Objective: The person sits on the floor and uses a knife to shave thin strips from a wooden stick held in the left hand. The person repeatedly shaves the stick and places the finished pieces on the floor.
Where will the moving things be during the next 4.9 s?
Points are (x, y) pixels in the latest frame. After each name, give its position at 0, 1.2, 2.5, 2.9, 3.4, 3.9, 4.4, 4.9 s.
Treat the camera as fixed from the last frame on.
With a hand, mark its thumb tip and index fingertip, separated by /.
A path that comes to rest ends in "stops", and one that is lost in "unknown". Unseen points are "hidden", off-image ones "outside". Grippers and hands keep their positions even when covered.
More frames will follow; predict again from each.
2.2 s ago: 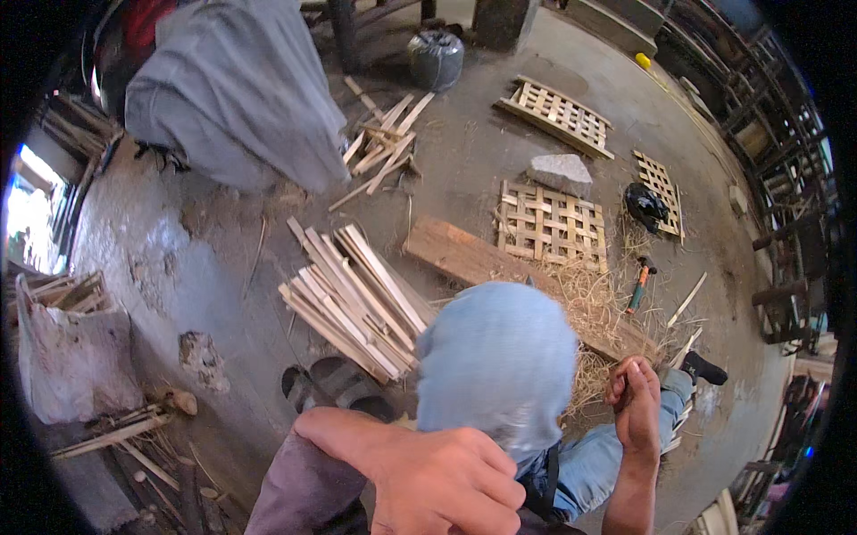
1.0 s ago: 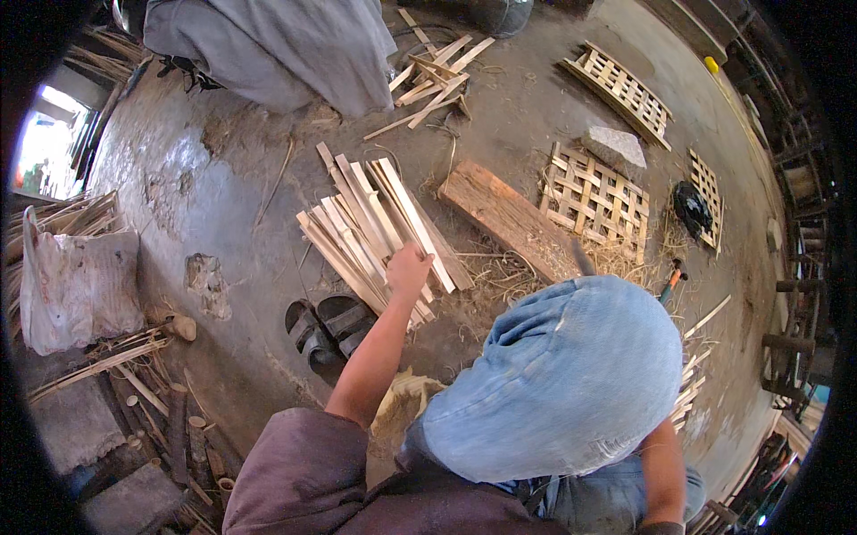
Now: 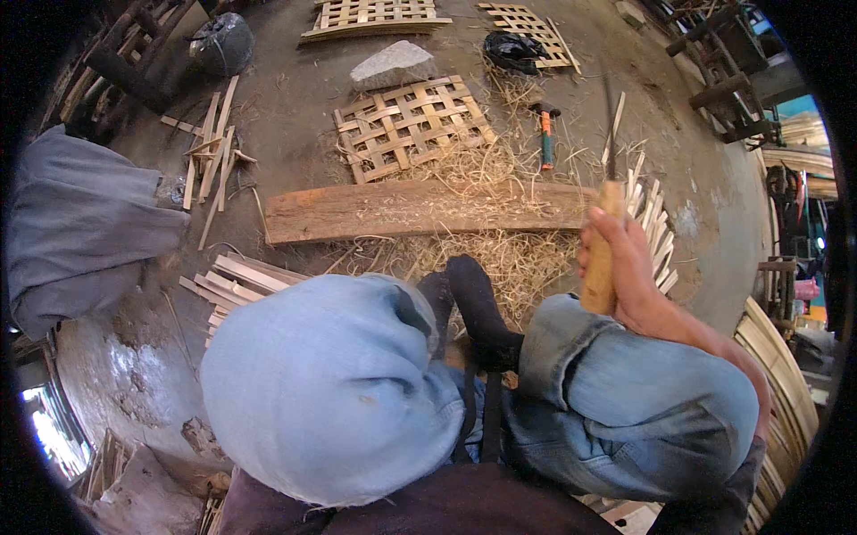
long knife with wooden handle: (609, 187) (624, 222) (543, 257) (543, 257) (552, 255) (542, 258) stops
flat pale bamboo strip: hidden (367, 73) hidden hidden (479, 69) (425, 183) (428, 128) (484, 110)
left hand: (263, 319)/(259, 322) (338, 123)/(339, 120) (438, 81)/(435, 83) (504, 63)/(504, 68) (508, 72)/(508, 78) (434, 161)/(448, 178) (482, 144)/(475, 142) (500, 87)/(492, 105)
right hand: (596, 211)/(592, 222) (585, 272)/(584, 259) (533, 310)/(525, 303) (529, 367)/(525, 396) (523, 317)/(534, 303) (526, 323)/(542, 308) (527, 321)/(543, 310) (532, 320)/(547, 309)

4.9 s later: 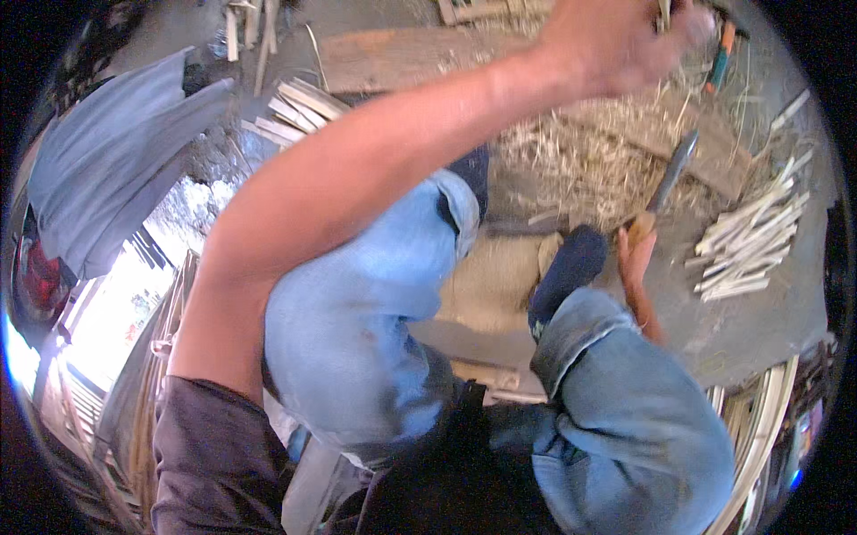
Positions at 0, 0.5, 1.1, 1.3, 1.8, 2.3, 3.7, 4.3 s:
long knife with wooden handle: (662, 194) (658, 188) (651, 191) (651, 187) (658, 183) (655, 185) (616, 183) (626, 137)
flat pale bamboo strip: (664, 13) (590, 19) (550, 21) (540, 21) (546, 14) (638, 37) (649, 189) (623, 178)
left hand: (712, 16)/(683, 25) (656, 39)/(610, 45) (584, 27)/(554, 39) (579, 27)/(551, 39) (585, 21)/(560, 35) (665, 64)/(639, 59) (587, 321)/(592, 235) (557, 301)/(560, 232)
right hand: (621, 231)/(641, 228) (615, 222)/(634, 223) (609, 223)/(627, 226) (608, 222)/(627, 223) (615, 220)/(634, 221) (614, 222)/(632, 221) (583, 243)/(592, 205) (598, 185)/(607, 169)

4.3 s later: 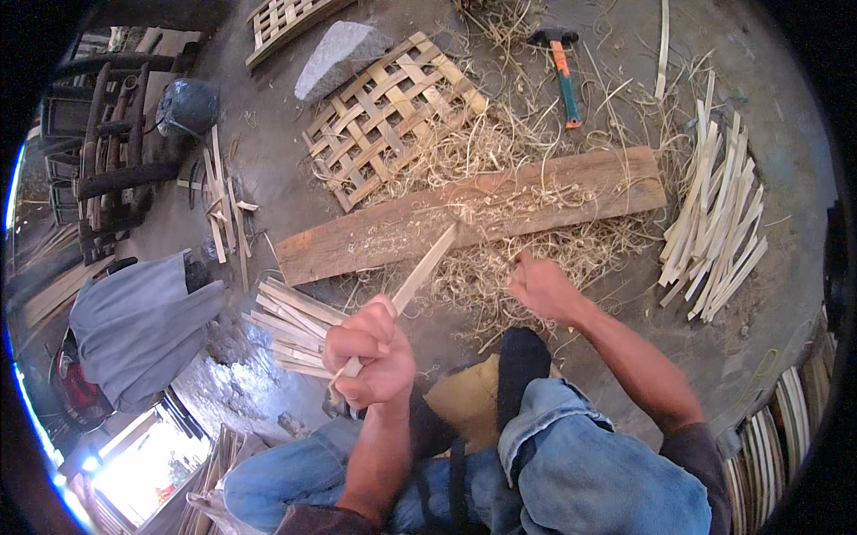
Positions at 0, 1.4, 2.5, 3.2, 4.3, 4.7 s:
long knife with wooden handle: (485, 241) (479, 239) (441, 269) (449, 257) (490, 237) (439, 268)
flat pale bamboo strip: (403, 294) (390, 280) (387, 281) (385, 280) (362, 293) (356, 302)
left hand: (339, 399)/(376, 355) (308, 374)/(343, 343) (304, 366)/(339, 357) (302, 370)/(336, 359) (288, 389)/(323, 346) (308, 371)/(328, 328)
right hand: (510, 292)/(519, 273) (493, 296)/(505, 279) (481, 314)/(486, 294) (496, 295)/(500, 277) (524, 286)/(533, 271) (479, 325)/(489, 306)

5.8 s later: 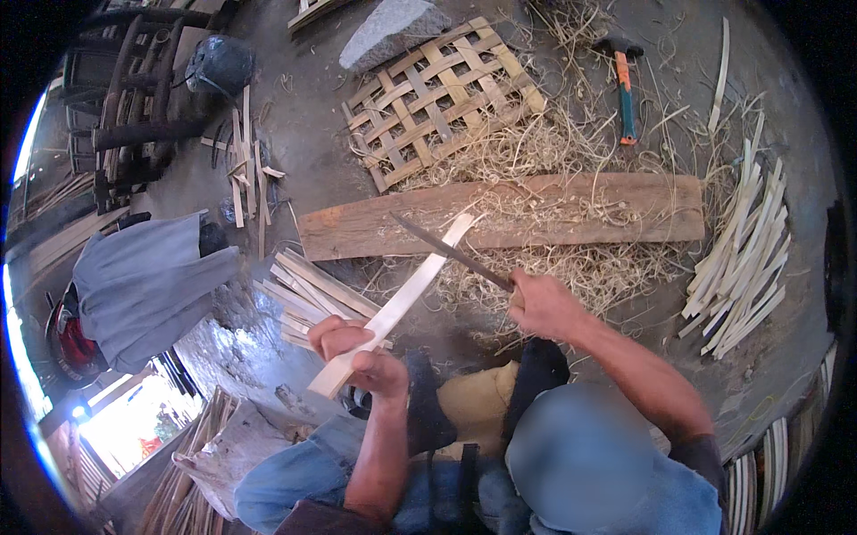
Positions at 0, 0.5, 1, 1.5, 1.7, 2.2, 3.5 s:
long knife with wooden handle: (466, 261) (488, 245) (487, 245) (394, 307) (419, 285) (424, 292) (478, 271)
flat pale bamboo strip: (396, 306) (376, 292) (368, 278) (368, 279) (369, 284) (373, 284) (374, 299)
left hand: (358, 364)/(362, 336) (299, 355)/(342, 325) (274, 338)/(316, 311) (281, 335)/(315, 305) (286, 343)/(317, 315) (288, 344)/(317, 313) (282, 366)/(322, 336)
right hand: (509, 310)/(514, 290) (520, 297)/(526, 278) (518, 290)/(527, 273) (462, 349)/(476, 330) (471, 331)/(481, 310) (492, 325)/(499, 308) (513, 321)/(522, 306)

